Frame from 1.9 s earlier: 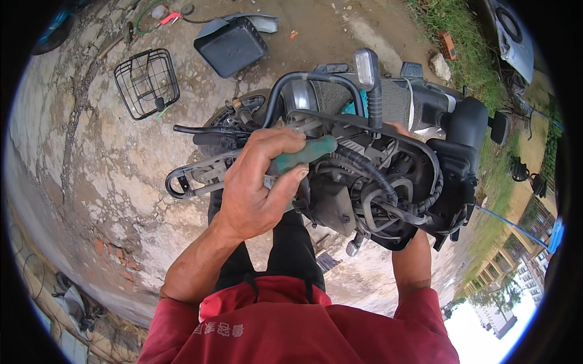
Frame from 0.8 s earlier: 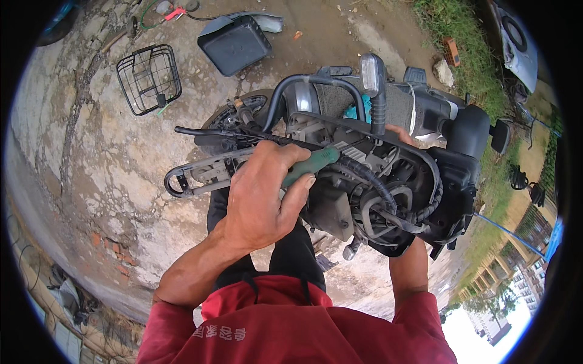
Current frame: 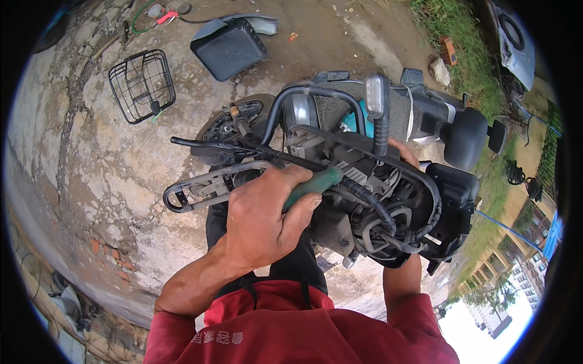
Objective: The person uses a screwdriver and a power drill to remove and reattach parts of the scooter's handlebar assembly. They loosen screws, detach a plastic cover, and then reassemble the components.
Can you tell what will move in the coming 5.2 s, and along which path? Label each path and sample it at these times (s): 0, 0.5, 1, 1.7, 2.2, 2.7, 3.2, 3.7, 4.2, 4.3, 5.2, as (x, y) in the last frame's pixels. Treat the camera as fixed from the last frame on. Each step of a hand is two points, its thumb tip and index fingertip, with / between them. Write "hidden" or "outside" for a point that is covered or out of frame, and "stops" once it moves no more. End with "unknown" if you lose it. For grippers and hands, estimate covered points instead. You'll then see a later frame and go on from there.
green-handled screwdriver: (320, 182) (315, 180) (314, 181) (314, 185) (318, 191) (313, 179) (311, 179) (311, 174) (312, 175) (311, 173) (304, 159)
black plastic cover panel: hidden hidden hidden hidden hidden hidden hidden hidden (390, 257) (387, 255) (359, 235)
black scooter handlebar assembly: (375, 198) (374, 199) (374, 199) (372, 197) (372, 195) (372, 195) (373, 197) (373, 197) (371, 200) (368, 200) (359, 193)
left hand: (309, 202)/(304, 177) (307, 188)/(297, 168) (313, 201)/(302, 164) (318, 203)/(303, 170) (326, 211)/(307, 170) (313, 207)/(297, 166) (315, 203)/(298, 159) (312, 187)/(289, 154) (307, 187)/(289, 158) (303, 183)/(284, 161) (284, 150)/(277, 153)
right hand: (380, 165)/(383, 138) (383, 156)/(377, 141) (386, 157)/(386, 141) (390, 165)/(389, 145) (394, 165)/(391, 147) (392, 165)/(389, 148) (390, 161)/(390, 145) (391, 158)/(392, 143) (384, 182)/(384, 167) (381, 186)/(381, 171) (358, 213)/(360, 203)

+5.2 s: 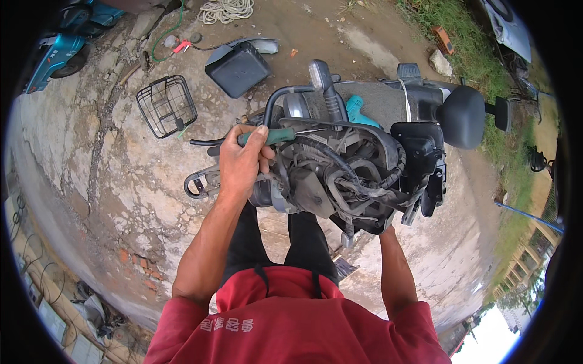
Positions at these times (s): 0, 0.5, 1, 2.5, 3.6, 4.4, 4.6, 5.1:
green-handled screwdriver: (281, 136) (268, 137) hidden hidden (268, 151) (273, 164) (272, 166) (257, 252)
black plastic cover panel: (366, 226) (356, 233) (353, 229) (356, 225) (352, 227) (361, 226) (371, 222) (389, 203)
black scooter handlebar assembly: (346, 173) (346, 173) (345, 168) (326, 143) (341, 153) (345, 161) (344, 163) (340, 186)
left hand: (262, 128)/(261, 134) (241, 128)/(244, 133) (314, 127)/(304, 129) (295, 108)/(293, 109) (303, 118)/(304, 125) (316, 123)/(315, 127) (293, 113)/(296, 120) (242, 218)/(246, 216)
right hand: (363, 203)/(366, 194) (378, 220)/(378, 219) (373, 219)/(374, 222) (364, 234)/(359, 234) (360, 235)/(356, 235) (367, 234)/(364, 234) (376, 230)/(373, 230) (398, 213)/(396, 212)

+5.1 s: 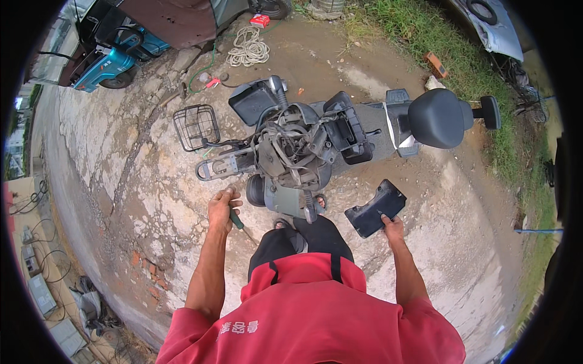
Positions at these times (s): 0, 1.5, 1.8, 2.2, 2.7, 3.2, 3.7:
green-handled screwdriver: (238, 222) (297, 213) (302, 241) (345, 225) stops
black plastic cover panel: (375, 208) (374, 121) (371, 115) (368, 119) (368, 117) (376, 133) (381, 135)
black scooter handlebar assembly: (296, 147) (296, 147) (296, 147) (296, 147) (299, 159) (304, 164) (341, 178)
left hand: (230, 189)/(234, 191) (302, 205)/(299, 202) (301, 232)/(295, 230) (347, 218)/(335, 215) (303, 201)/(296, 200) (305, 199)/(295, 199) (348, 211)/(339, 212)
right hand: (382, 215)/(382, 215) (380, 115)/(379, 114) (379, 115)/(379, 105) (377, 118)/(376, 109) (377, 117)/(376, 109) (383, 138)/(382, 130) (341, 141)/(342, 130)

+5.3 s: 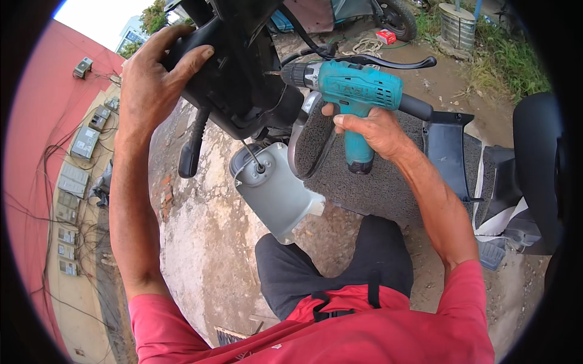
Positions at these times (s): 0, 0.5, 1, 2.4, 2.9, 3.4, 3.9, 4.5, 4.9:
left hand: (211, 54)/(190, 33) (208, 54)/(185, 34) (198, 51)/(175, 34) (201, 51)/(177, 35) (201, 52)/(177, 35) (202, 52)/(179, 36) (205, 52)/(180, 32) (206, 47)/(184, 28) (208, 45)/(186, 27)
right hand: (336, 124)/(326, 104) (333, 112)/(323, 96) (326, 116)/(315, 100) (325, 118)/(316, 101) (325, 120)/(316, 105) (325, 111)/(314, 102) (323, 108)/(318, 110) (328, 107)/(324, 109) (330, 107)/(327, 108)

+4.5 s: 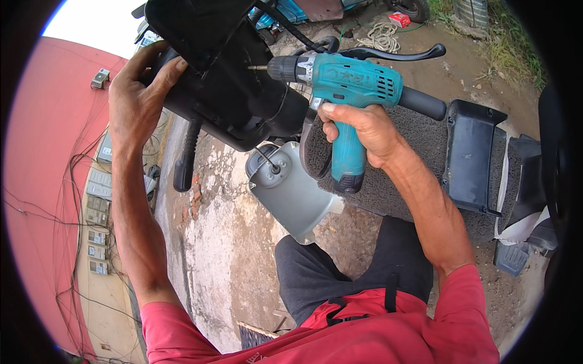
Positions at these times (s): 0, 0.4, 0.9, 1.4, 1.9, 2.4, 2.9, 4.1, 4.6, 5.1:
teal cordless drill: (351, 91) (352, 91) (351, 92) (348, 97) (393, 168) (409, 148) (385, 191) stops
black scooter handlebar assembly: (221, 84) (223, 84) (224, 84) (225, 85) (234, 87) (229, 87) (226, 94) (208, 105) (220, 95) (167, 110)
left hand: (185, 65)/(165, 47) (186, 63)/(167, 46) (191, 65)/(172, 45) (192, 62)/(174, 44) (195, 63)/(177, 45) (198, 60)/(179, 40) (199, 54)/(180, 36) (180, 57)/(173, 50) (195, 47)/(183, 37) (180, 118)/(143, 96)
right hand: (325, 108)/(323, 110) (328, 108)/(326, 108) (330, 109)/(326, 109) (330, 114)/(324, 110) (380, 170)/(376, 167) (415, 154)/(418, 150) (336, 191)/(336, 166) (264, 63)/(268, 57) (264, 61)/(271, 63) (265, 87)/(277, 97)

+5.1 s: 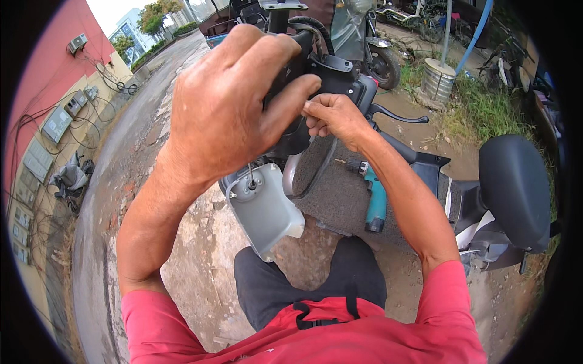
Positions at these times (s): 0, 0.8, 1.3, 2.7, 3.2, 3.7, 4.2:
green-handled screwdriver: hidden (329, 147) (332, 119) (336, 109) stops
left hand: (310, 93)/(301, 58) (318, 146)/(324, 116) (287, 75)/(278, 33) (286, 74)/(279, 32) (282, 76)/(267, 34) stops
right hand: (307, 105)/(305, 117) (330, 122)/(309, 133) (340, 118)/(330, 115) (335, 115)/(340, 103) (338, 112)/(334, 118) (335, 114)/(332, 119) (331, 122)/(333, 112)

